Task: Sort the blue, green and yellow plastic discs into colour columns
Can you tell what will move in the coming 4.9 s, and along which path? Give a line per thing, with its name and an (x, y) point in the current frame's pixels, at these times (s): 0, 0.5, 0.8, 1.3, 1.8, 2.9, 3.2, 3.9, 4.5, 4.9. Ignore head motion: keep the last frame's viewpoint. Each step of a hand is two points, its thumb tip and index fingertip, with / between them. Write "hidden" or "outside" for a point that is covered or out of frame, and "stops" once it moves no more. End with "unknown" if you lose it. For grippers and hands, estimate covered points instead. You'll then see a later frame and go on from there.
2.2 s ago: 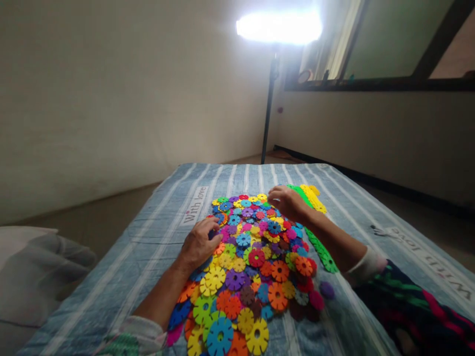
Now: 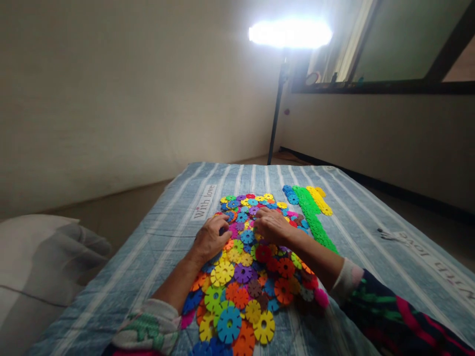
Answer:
yellow plastic disc: hidden hidden hidden (254, 227) (257, 217) (320, 208) (321, 206) (328, 211) stops
pile of multicoloured plastic discs: (249, 267) (249, 267) (249, 267) (249, 267) (249, 267) (249, 267) (249, 267) (249, 267) (259, 263) (254, 256)
right hand: (258, 230)/(260, 233) (260, 229)/(265, 232) (261, 227)/(261, 232) (253, 229)/(257, 230) (260, 214)/(260, 222) (321, 206)/(322, 213) (320, 206)/(318, 209) (284, 244)/(284, 247) outside/(228, 348) (239, 289)/(237, 278)

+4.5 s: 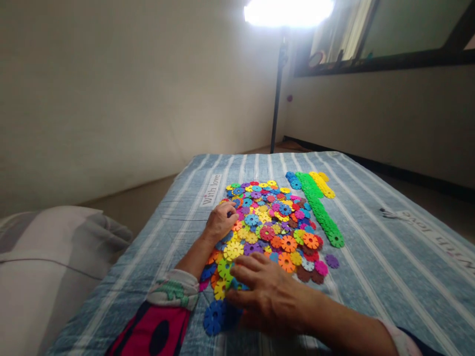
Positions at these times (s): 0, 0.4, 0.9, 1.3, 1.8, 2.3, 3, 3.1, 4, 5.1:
pile of multicoloured plastic discs: (263, 242) (259, 237) (259, 238) (259, 235) (256, 235) (255, 239) (255, 237) (255, 237) (258, 239) (269, 236)
left hand: (237, 215)/(236, 218) (234, 212)/(236, 215) (236, 212)/(237, 214) (241, 211)/(241, 212) (241, 209)/(240, 208) (225, 217)/(223, 217) (231, 228)/(231, 229) (233, 229)/(232, 229) (237, 234)/(236, 238) (273, 226)/(277, 222)
right hand: (236, 323)/(236, 303) (245, 261)/(243, 252) (256, 260)/(256, 260) (242, 295)/(244, 282) (295, 264)/(296, 248) (285, 269)/(284, 250) (275, 273)/(271, 264) (276, 274)/(270, 265) (276, 287)/(270, 284) (267, 294)/(271, 288)

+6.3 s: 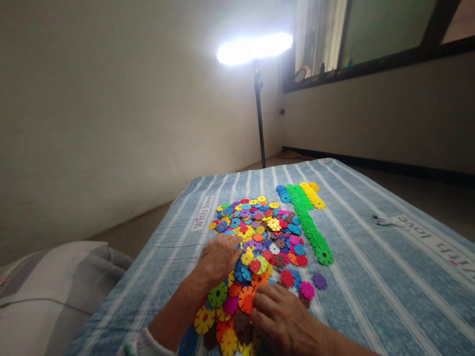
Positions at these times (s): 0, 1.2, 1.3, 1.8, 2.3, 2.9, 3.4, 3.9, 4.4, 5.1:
yellow plastic disc: hidden hidden hidden (242, 230) (248, 239) (266, 259) (302, 213) (320, 203) stops
left hand: (239, 249)/(242, 247) (246, 239)/(246, 240) (247, 238)/(246, 239) (239, 228)/(239, 235) (250, 242)/(248, 255) (264, 264)/(268, 272) (250, 244)/(251, 249) (231, 233)/(231, 234) (231, 234)/(232, 235) (232, 236)/(235, 240)
right hand: (251, 329)/(255, 326) (250, 332)/(255, 327) (250, 331)/(255, 326) (250, 332)/(255, 327) (269, 281)/(262, 267) (270, 267)/(269, 275) (309, 215)/(305, 218) (324, 204)/(320, 206) (325, 204)/(322, 207) (320, 209)/(326, 204)

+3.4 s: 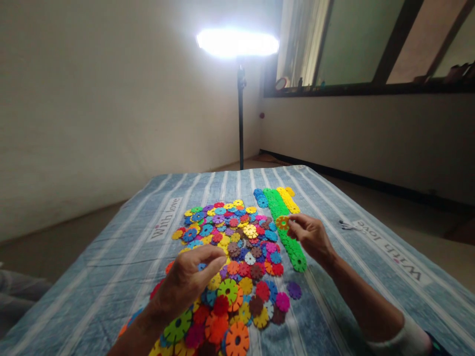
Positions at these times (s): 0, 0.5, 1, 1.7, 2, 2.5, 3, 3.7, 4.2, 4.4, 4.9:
yellow plastic disc: (283, 223) (297, 211) (295, 212) (296, 213) (296, 213) (296, 213) (296, 213) (296, 213) (296, 213) hidden hidden
yellow plastic disc: (250, 230) (250, 230) (250, 230) (250, 230) (250, 230) (250, 230) (254, 233) (235, 249) (247, 257) (279, 222) (297, 213)
left hand: (225, 261)/(225, 266) (201, 247)/(201, 248) (202, 248)/(202, 249) (203, 251)/(205, 255) (206, 252)/(210, 256) (231, 242)/(238, 242) (251, 237)/(254, 238) (232, 245)/(232, 253) (238, 252)/(237, 261) (232, 246)/(233, 250) (227, 245)/(232, 240)
right hand: (288, 224)/(284, 227) (300, 211)/(296, 214) (300, 212)/(297, 214) (296, 217)/(301, 212) (293, 216)/(294, 216) (231, 318)/(235, 328) (229, 323)/(233, 325) (246, 272)/(242, 272) (251, 248)/(254, 258) (282, 218)/(283, 225) (300, 211)/(299, 215)

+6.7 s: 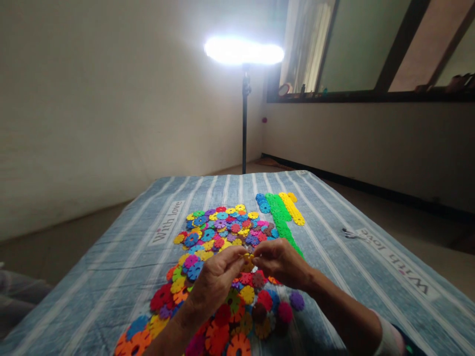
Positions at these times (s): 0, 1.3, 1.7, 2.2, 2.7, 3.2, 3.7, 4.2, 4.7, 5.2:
yellow plastic disc: (248, 262) (302, 225) stops
yellow plastic disc: hidden hidden hidden hidden (210, 303) (209, 302) (252, 245) (296, 199) (293, 200) (291, 202)
left hand: (245, 261)/(250, 256) (227, 252)/(230, 250) (207, 253)/(213, 251) (184, 250)/(189, 249) (184, 250)/(186, 250) (186, 248)/(188, 249) stops
right hand: (255, 261)/(256, 270) (306, 223)/(305, 227) (297, 221)/(296, 225) (254, 263)/(254, 265) (226, 315)/(227, 306) (222, 302)/(225, 306) (264, 243)/(263, 250) (301, 198)/(299, 200) stops

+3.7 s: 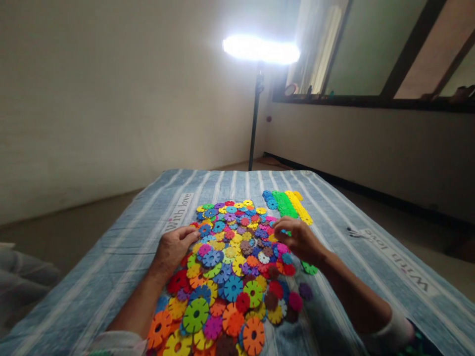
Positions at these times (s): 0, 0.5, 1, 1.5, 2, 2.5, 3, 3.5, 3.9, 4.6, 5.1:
yellow plastic disc: (273, 231) (305, 196) (301, 197) stops
left hand: (201, 233)/(200, 234) (202, 234)/(199, 235) (202, 234)/(200, 235) (201, 234)/(199, 236) (208, 236)/(209, 235) (224, 246)/(229, 240) (197, 233)/(199, 229) (198, 236)/(199, 230) (200, 237)/(201, 233) (203, 238)/(206, 234) (204, 238)/(207, 235)
right hand: (276, 234)/(276, 241) (308, 195)/(306, 198) (303, 197)/(301, 197) (307, 198)/(303, 198) (266, 226)/(263, 229) (240, 242)/(241, 238) (229, 265)/(229, 273) (230, 234)/(235, 231) (221, 260)/(226, 262) (230, 287)/(234, 288) (242, 284)/(243, 283)

